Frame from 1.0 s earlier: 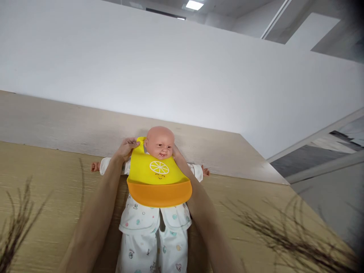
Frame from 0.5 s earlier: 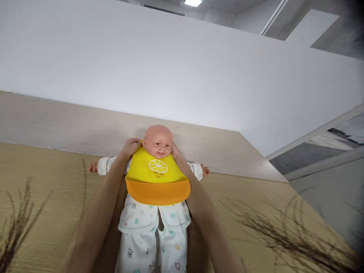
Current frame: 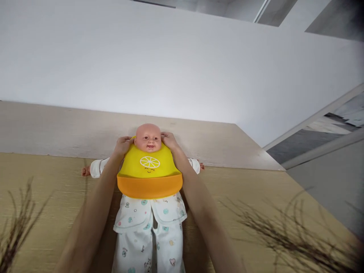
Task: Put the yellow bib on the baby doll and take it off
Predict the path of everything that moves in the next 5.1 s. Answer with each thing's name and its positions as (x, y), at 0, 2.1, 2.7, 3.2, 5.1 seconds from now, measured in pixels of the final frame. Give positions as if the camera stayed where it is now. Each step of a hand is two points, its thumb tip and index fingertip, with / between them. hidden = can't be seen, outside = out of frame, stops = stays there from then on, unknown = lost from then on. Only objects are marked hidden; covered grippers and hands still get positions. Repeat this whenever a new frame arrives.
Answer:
yellow bib with orange pocket: (150, 170) (144, 161) (145, 161) (144, 162) (144, 165)
baby doll in white pajamas: (150, 196) (145, 188) stops
left hand: (138, 140)/(137, 142) (123, 143)/(121, 141) (128, 172)/(131, 171) (134, 179)/(136, 175) (104, 218)/(110, 212)
right hand: (159, 139)/(155, 138) (166, 150)/(168, 144) (164, 172)/(161, 164) (158, 179)/(158, 171) (181, 195)/(180, 175)

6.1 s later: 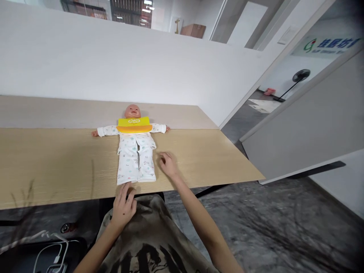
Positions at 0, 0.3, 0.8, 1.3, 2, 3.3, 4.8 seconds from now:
left hand: (130, 198)/(136, 192) (133, 195)/(139, 189) (137, 194)/(145, 180) (138, 193)/(145, 179) (138, 193)/(142, 180) (141, 190)/(140, 179) (141, 189)/(139, 179)

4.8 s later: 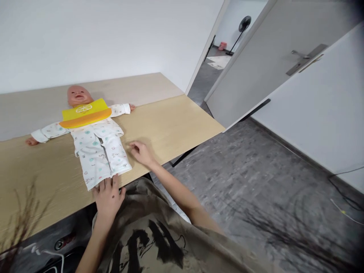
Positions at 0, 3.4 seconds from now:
left hand: (120, 185)/(115, 175) (35, 139)/(37, 142)
right hand: (133, 149)/(128, 147) (130, 107)/(131, 108)

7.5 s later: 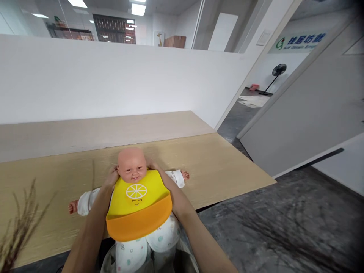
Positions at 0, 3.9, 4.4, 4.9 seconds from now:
yellow bib with orange pocket: (138, 202) (134, 197) stops

